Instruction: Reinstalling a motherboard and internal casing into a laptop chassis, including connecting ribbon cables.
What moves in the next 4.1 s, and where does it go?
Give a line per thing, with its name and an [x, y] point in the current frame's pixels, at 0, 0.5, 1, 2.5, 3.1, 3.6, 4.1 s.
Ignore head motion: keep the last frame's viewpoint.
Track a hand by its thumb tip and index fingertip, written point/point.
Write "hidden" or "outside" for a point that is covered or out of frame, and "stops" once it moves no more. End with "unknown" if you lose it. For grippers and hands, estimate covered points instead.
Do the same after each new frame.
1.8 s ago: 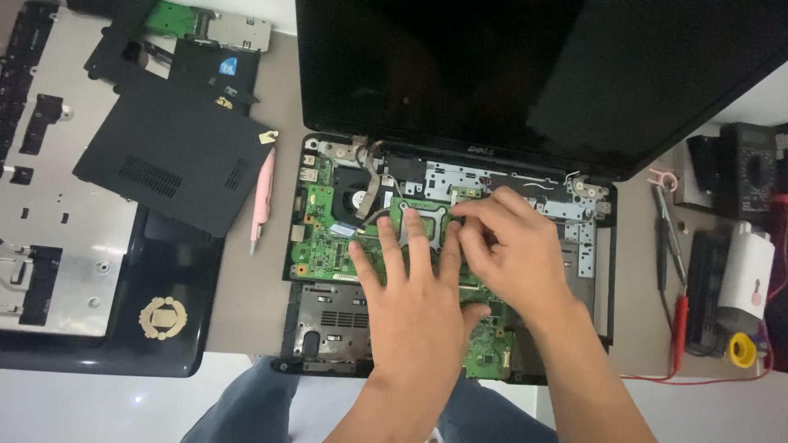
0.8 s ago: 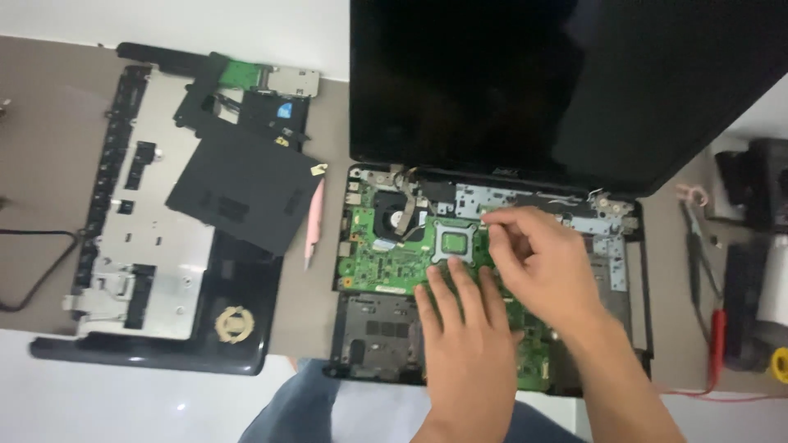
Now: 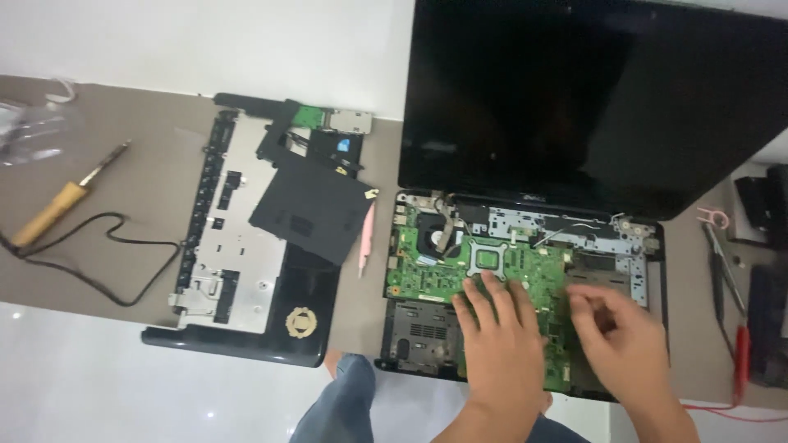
left hand: [550, 361]/[516, 284] [547, 337]/[514, 280] [541, 327]/[515, 280] [509, 277]/[471, 250] [442, 248]/[423, 248] [448, 244]/[431, 234] [415, 240]/[410, 224]
right hand: [576, 301]/[569, 294] [555, 305]/[576, 277] [550, 300]/[569, 281] stops

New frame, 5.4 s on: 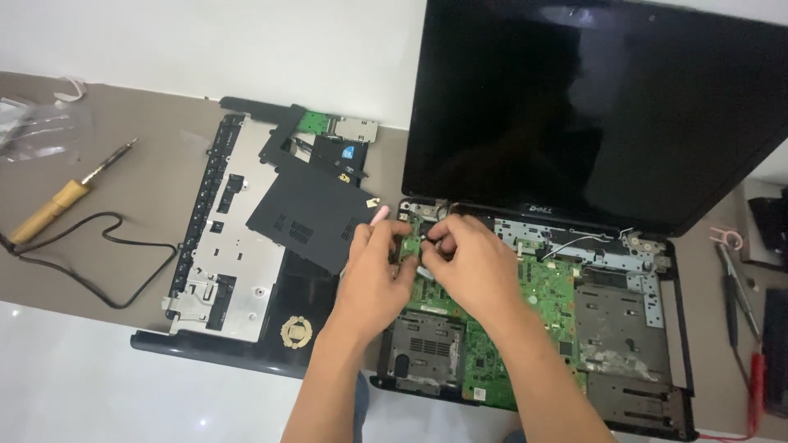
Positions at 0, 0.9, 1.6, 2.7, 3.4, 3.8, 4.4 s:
left hand: [410, 259]/[409, 231] [407, 256]/[399, 239] [399, 261]/[395, 246] [404, 263]/[400, 250] [409, 260]/[401, 257] [412, 270]/[414, 263] [593, 361]/[557, 289]
right hand: [426, 248]/[433, 241] [424, 248]/[425, 251] [415, 245]/[417, 251] [412, 244]/[416, 251] [571, 326]/[569, 306] [663, 313]/[677, 315] [683, 314]/[668, 318]

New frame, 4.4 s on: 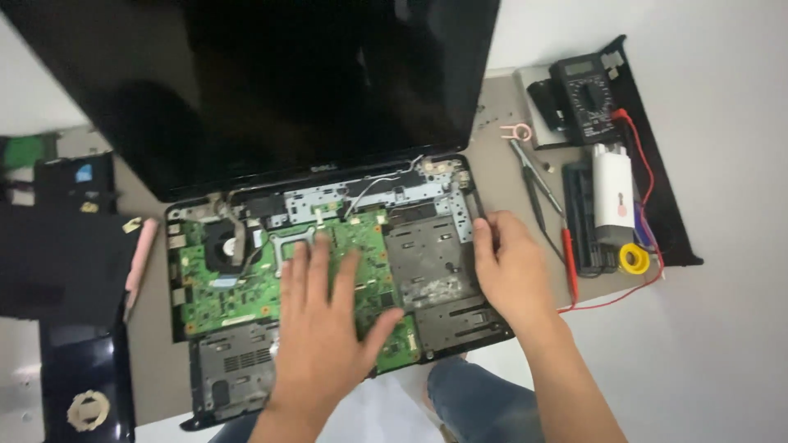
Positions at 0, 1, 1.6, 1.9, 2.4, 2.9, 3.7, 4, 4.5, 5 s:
small green circuit board with metal card slot: [22, 150] [22, 150] [22, 150] [22, 150] [22, 150] [22, 150] [59, 165] [41, 167] outside [169, 322]
left hand: [404, 307]/[357, 246] [388, 309]/[349, 251] [391, 306]/[349, 242] [384, 298]/[350, 239] [379, 300]/[347, 244] [392, 290]/[359, 238] [117, 177]/[81, 140] [108, 150]/[98, 144] outside [94, 349]/[100, 347]
right hand: [483, 224]/[481, 230] [483, 221]/[480, 242] [485, 217]/[476, 233] [486, 217]/[475, 234] [493, 216]/[482, 240] [507, 216]/[495, 232] [499, 221]/[491, 240] [498, 223]/[496, 240] [504, 225]/[498, 250] [501, 228]/[494, 255]

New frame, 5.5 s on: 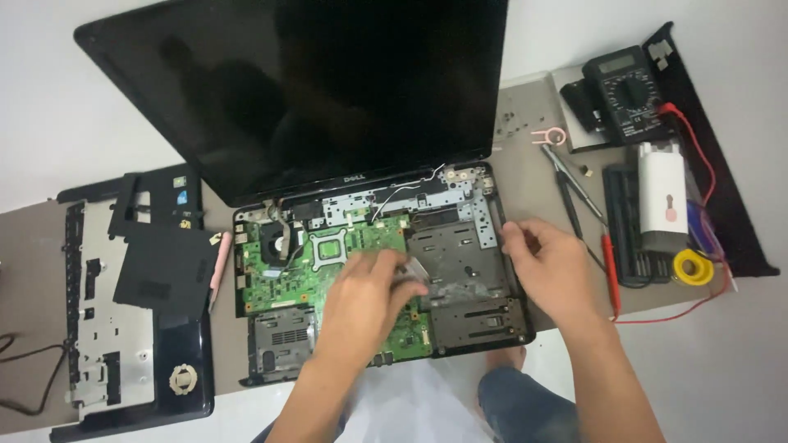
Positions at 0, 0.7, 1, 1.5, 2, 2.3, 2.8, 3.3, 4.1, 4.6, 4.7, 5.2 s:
small green circuit board with metal card slot: [400, 271] [442, 318] [480, 330] [481, 321] [484, 322] [484, 319] [483, 320] [483, 320] [470, 322] stops
left hand: [428, 291]/[405, 265] [449, 339]/[440, 294] [476, 346]/[479, 317] [474, 329]/[479, 303] [473, 311]/[482, 308] [473, 305]/[481, 307] [470, 311]/[470, 313] [468, 318]/[470, 314] [460, 345]/[465, 319] stops

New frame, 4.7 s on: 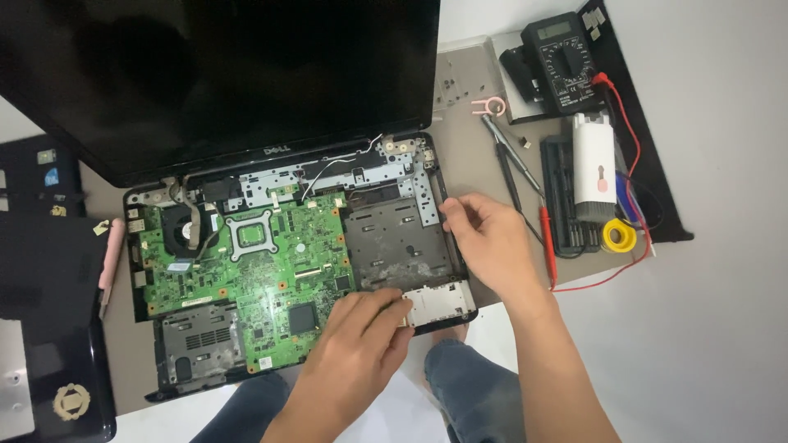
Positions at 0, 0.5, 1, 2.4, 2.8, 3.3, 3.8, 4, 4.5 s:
left hand: [409, 329]/[411, 304] [411, 329]/[413, 305] [408, 331]/[412, 306] [402, 331]/[407, 305] [403, 328]/[406, 308] [381, 335]/[402, 303] [427, 361]/[408, 321] [421, 356]/[406, 320] [430, 345]/[402, 324]
right hand: [450, 202]/[441, 216] [451, 204]/[440, 214] [446, 202]/[441, 219] [447, 205]/[438, 221] [447, 205]/[441, 227] [432, 216]/[441, 224] [438, 217]/[443, 224] stops

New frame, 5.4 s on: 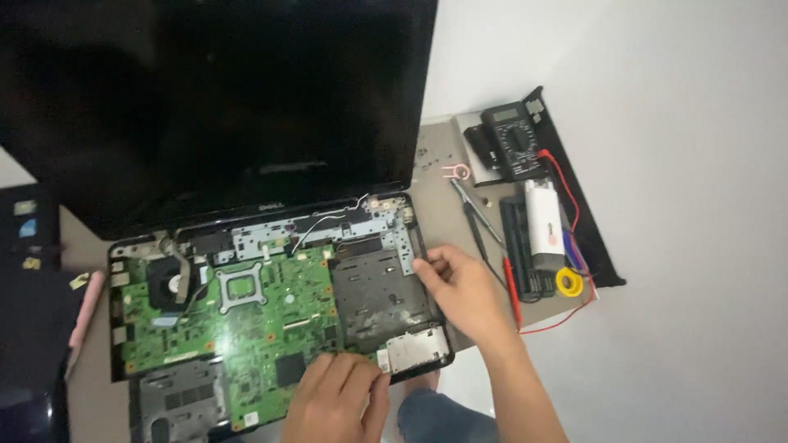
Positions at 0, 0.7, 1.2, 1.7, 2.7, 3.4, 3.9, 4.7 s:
slim silver screwdriver: [477, 213] [475, 209] [460, 221] [508, 218] [478, 207] [433, 217] [431, 210] [431, 207]
left hand: [391, 380]/[384, 381] [373, 376]/[371, 360] [365, 366]/[358, 363] [365, 365]/[361, 358] [360, 359]/[357, 354] [379, 368]/[313, 290] [364, 360]/[308, 293] [362, 351]/[307, 295]
right hand: [417, 264]/[424, 267] [487, 240]/[491, 222] [468, 245]/[478, 244] [490, 234]/[507, 241] [489, 229]/[484, 215] [444, 241]/[435, 219] [442, 238]/[432, 227] [445, 235]/[436, 223]

